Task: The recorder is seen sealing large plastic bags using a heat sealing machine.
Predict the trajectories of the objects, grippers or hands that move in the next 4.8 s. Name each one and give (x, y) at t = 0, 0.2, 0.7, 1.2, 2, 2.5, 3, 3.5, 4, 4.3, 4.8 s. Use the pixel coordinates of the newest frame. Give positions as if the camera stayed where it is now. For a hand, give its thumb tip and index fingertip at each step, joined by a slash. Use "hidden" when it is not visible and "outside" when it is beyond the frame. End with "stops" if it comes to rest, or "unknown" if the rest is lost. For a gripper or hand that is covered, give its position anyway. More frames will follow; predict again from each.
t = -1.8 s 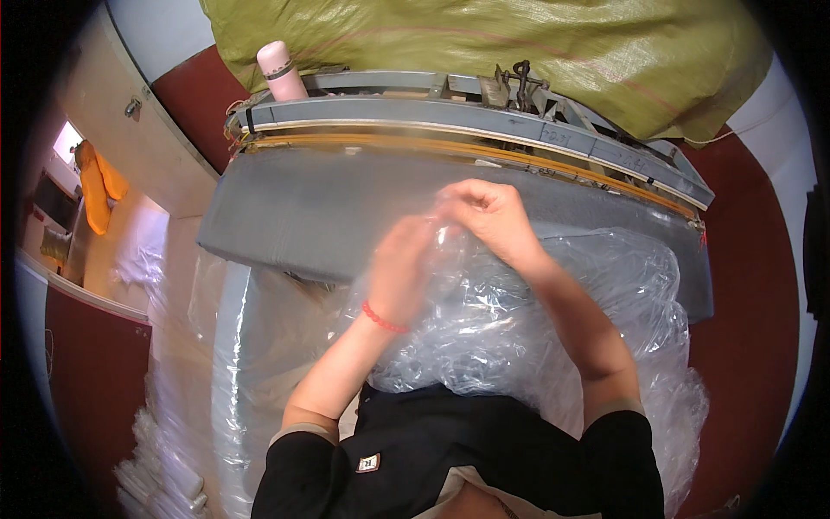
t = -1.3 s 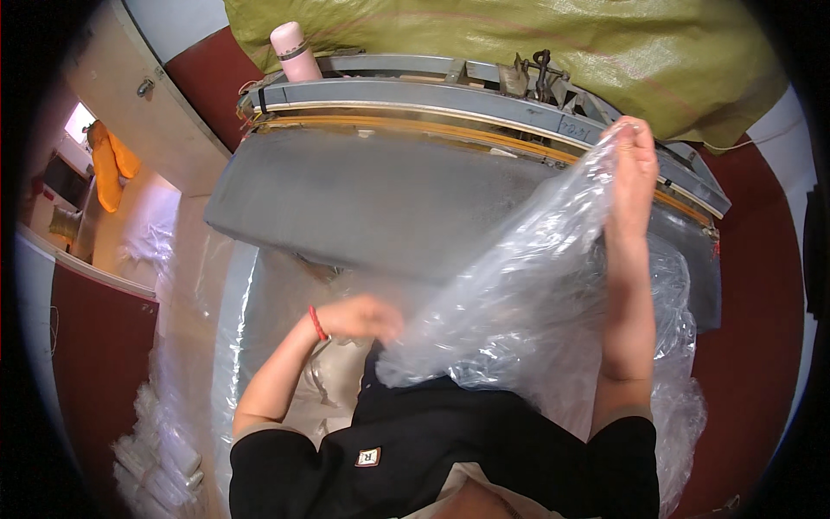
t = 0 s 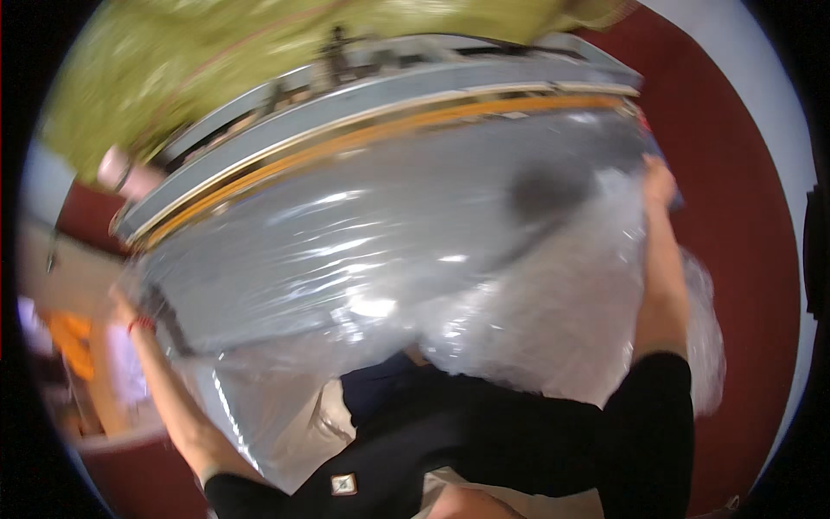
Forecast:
large clear plastic bag: (389, 266) (436, 260) (461, 275) (466, 296) (386, 307) (391, 283) (394, 279) (399, 288) (420, 253) (419, 239) (406, 247)
left hand: (117, 281)/(125, 281) (194, 253)/(199, 239) (557, 384)/(567, 369) (418, 323)/(424, 319) (125, 370)/(115, 355) (226, 315)/(211, 282) (250, 254)/(245, 242) (252, 232)/(244, 231) (188, 216)/(194, 221) (185, 213)/(188, 220) (177, 223)/(177, 220)
right hand: (651, 161)/(652, 160) (650, 159)/(654, 166) (649, 158)/(651, 164) (649, 158)/(651, 163) (648, 155)/(651, 160) (656, 161)/(658, 164) (663, 164)/(663, 166) (711, 182)/(705, 175) (630, 117)/(629, 119) (597, 100)/(596, 104) (613, 104)/(614, 103)

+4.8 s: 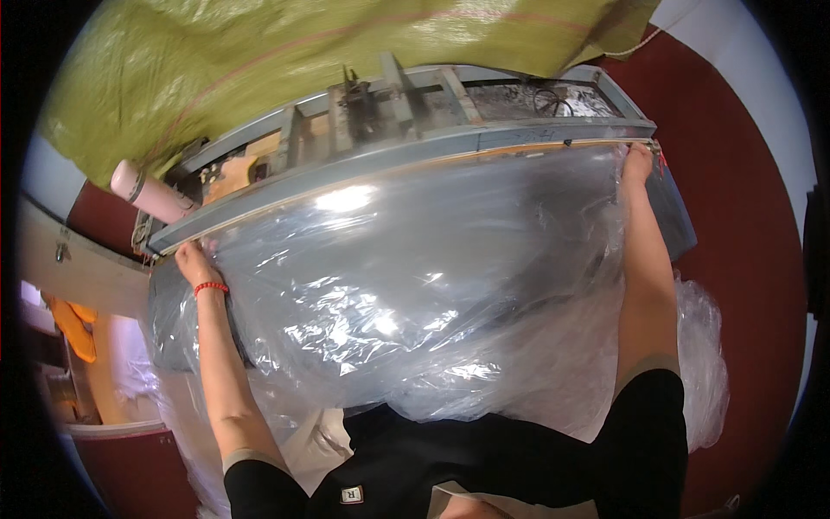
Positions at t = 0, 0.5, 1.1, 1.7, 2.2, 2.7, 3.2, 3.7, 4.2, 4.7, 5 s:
large clear plastic bag: (415, 285) (360, 301) (424, 328) (440, 325) (407, 343) (415, 317) (424, 292) (416, 280) (414, 281) (435, 294) (455, 305)
left hand: (190, 239)/(190, 237) (162, 300)/(157, 300) (262, 338)/(239, 310) (312, 488)/(272, 417) (218, 349)/(220, 347) (230, 283)/(225, 279) (197, 254)/(201, 252) (193, 230)/(195, 237) (183, 240)/(187, 240) (166, 302)/(164, 298) (169, 294)/(167, 291)
right hand: (631, 140)/(632, 139) (393, 203)/(401, 205) (640, 200)/(645, 206) (641, 200)/(646, 205) (643, 198)/(647, 204) (642, 200)/(647, 205) (639, 169)/(637, 168) (602, 136)/(604, 143) (619, 141)/(623, 140) (523, 361)/(522, 330) (595, 350)/(604, 331)

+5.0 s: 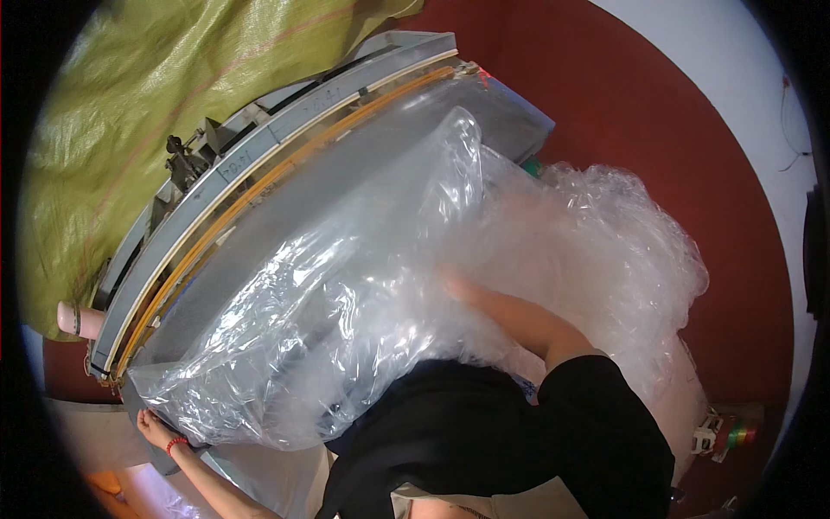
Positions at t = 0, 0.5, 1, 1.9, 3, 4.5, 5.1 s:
large clear plastic bag: (370, 298) (606, 230) (484, 276) stops
large clear plastic sheet: hidden hidden outside (234, 518) (238, 475) (278, 293) (309, 303)
left hand: (144, 410)/(142, 408) (147, 418)/(145, 414) (214, 481)/(211, 480) (243, 494)/(242, 492) (127, 389)/(115, 391) (159, 377)/(145, 377) (144, 420)/(133, 415)
right hand: (510, 268)/(510, 248) (752, 236)/(754, 238) (491, 122)/(488, 110) (340, 180)/(336, 173) (371, 358)/(357, 347) (477, 54)/(481, 49) (486, 152)/(498, 121)

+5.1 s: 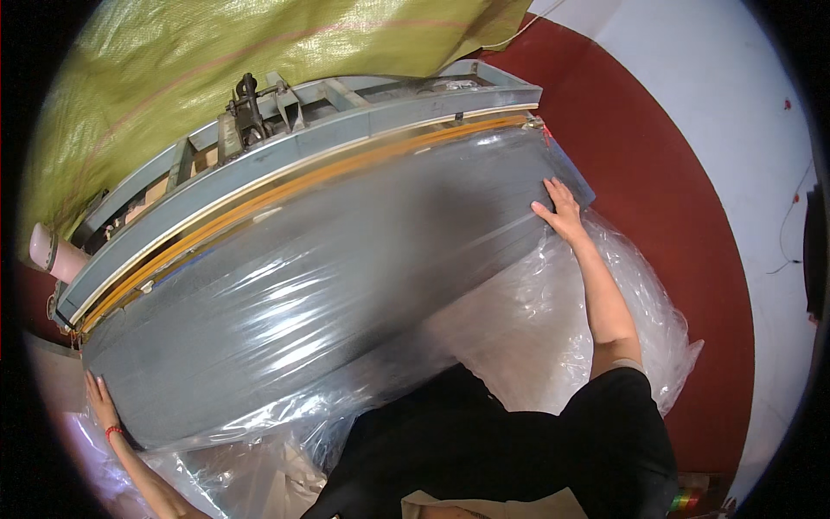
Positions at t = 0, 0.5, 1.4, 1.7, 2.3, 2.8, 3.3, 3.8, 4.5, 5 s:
large clear plastic sheet: (337, 311) (231, 413) (248, 343) (249, 340) (226, 507) outside (231, 515) (418, 371) (400, 304) (398, 306)
left hand: (99, 381)/(88, 372) (155, 485)/(142, 480) outside outside unknown
right hand: (536, 207)/(551, 180) (504, 169)/(505, 155) (444, 122)/(444, 102) (462, 125)/(462, 106) (456, 129)/(455, 107) (351, 189)/(333, 161) (360, 516)/(342, 507) (647, 190)/(643, 181) (539, 192)/(550, 181) (525, 171)/(532, 171)

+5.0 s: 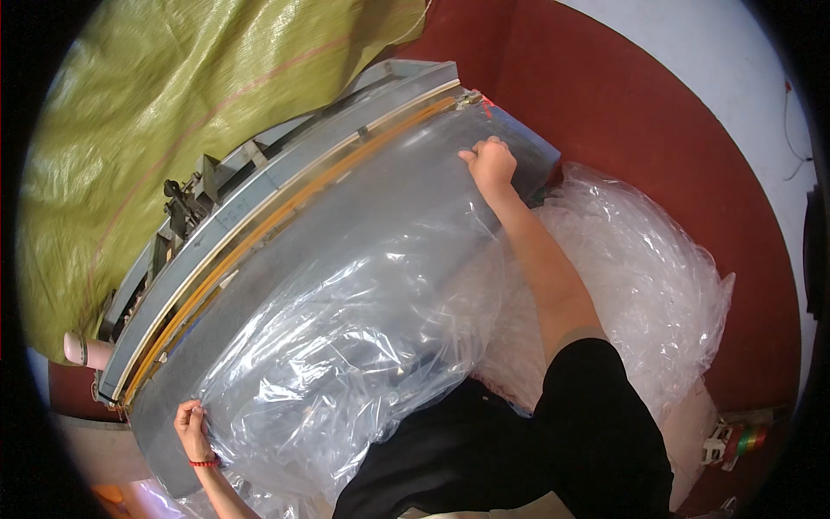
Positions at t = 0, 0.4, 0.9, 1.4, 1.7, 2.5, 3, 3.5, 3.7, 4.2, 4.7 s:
large clear plastic sheet: (357, 331) (344, 343) (276, 428) (289, 399) (298, 397) (288, 387) (308, 326) (303, 325) (299, 333) (275, 371) (259, 428)
left hand: (198, 407)/(198, 405) (195, 408)/(187, 395) (154, 502)/(153, 500) (194, 457)/(177, 445) (183, 443)/(174, 436) (148, 418)/(149, 420) (132, 394)/(135, 396) (130, 402)/(132, 399) (128, 401)/(133, 397) (142, 411)/(147, 413) (159, 446)/(160, 439)
right hand: (468, 155)/(477, 151) (473, 151)/(478, 151) (513, 127)/(517, 127) (518, 130)/(521, 125) (528, 124)/(529, 122) (542, 119)/(541, 117) (451, 104)/(452, 106) (457, 102)/(461, 100) (458, 95)/(456, 102) (510, 108)/(512, 107) (178, 386)/(157, 363)

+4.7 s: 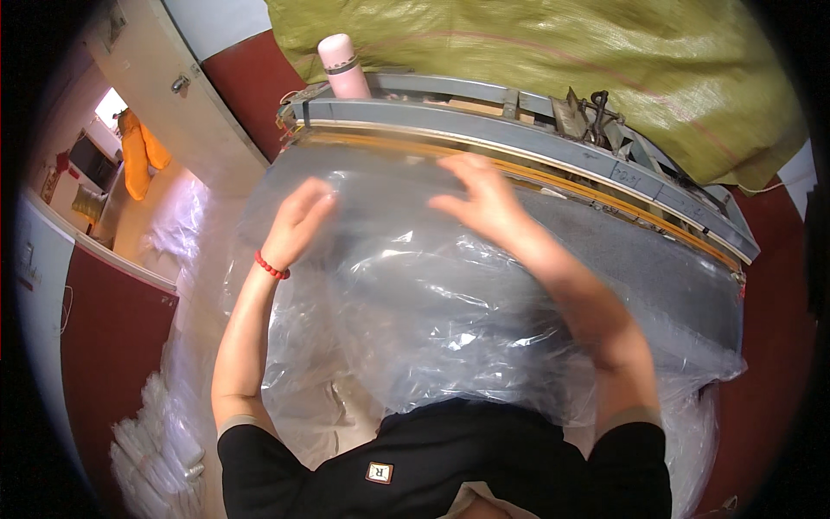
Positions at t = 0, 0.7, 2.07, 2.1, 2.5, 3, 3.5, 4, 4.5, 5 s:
large clear plastic sheet: (454, 305) (522, 318) (499, 312) (499, 312) (518, 301) (555, 288) (557, 288) (549, 293) (466, 286) (458, 294)
left hand: (332, 203)/(336, 199) (530, 247)/(526, 238) (379, 179)/(377, 164) (380, 180)/(378, 163) (376, 179)/(370, 175) (324, 143)/(324, 149) (323, 137)/(322, 145) (337, 151)/(338, 151) (328, 181)/(326, 177) (361, 199)/(355, 194)
right hand: (439, 198)/(444, 163) (621, 235)/(623, 237) (756, 374)/(755, 369) (755, 374)/(754, 369) (754, 347)/(752, 345) (730, 267)/(727, 269) (737, 267)/(733, 269) (744, 287)/(744, 287) (558, 183)/(561, 158) (476, 208)/(479, 210)

